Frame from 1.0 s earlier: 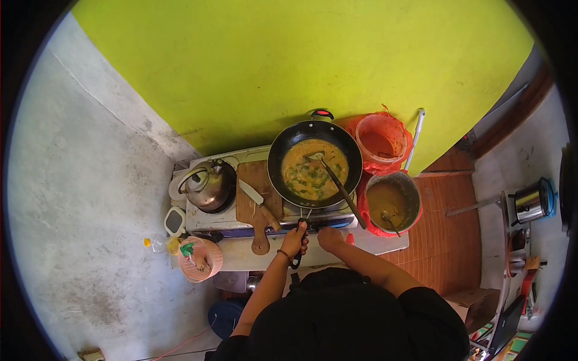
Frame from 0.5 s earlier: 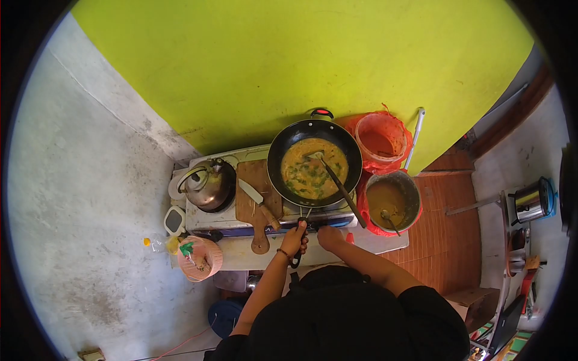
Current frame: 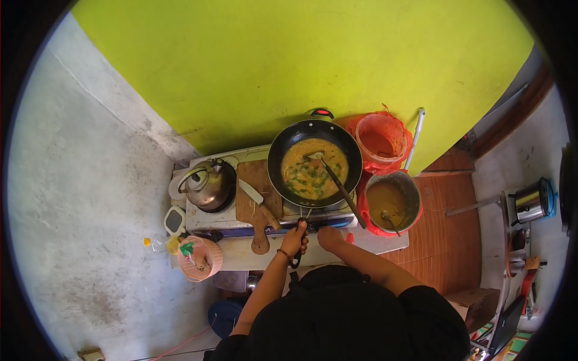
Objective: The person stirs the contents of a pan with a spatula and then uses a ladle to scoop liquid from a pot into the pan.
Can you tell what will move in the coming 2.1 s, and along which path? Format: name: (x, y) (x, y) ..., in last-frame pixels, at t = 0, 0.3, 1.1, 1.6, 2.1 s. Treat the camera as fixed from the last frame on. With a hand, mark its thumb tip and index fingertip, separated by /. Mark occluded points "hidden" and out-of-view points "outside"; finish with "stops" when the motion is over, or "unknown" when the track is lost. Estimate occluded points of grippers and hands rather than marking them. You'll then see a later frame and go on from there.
right hand: (321, 235)/(324, 237) (321, 236)/(324, 237) (321, 236)/(325, 237) (333, 219)/(338, 215) (359, 208)/(355, 193)

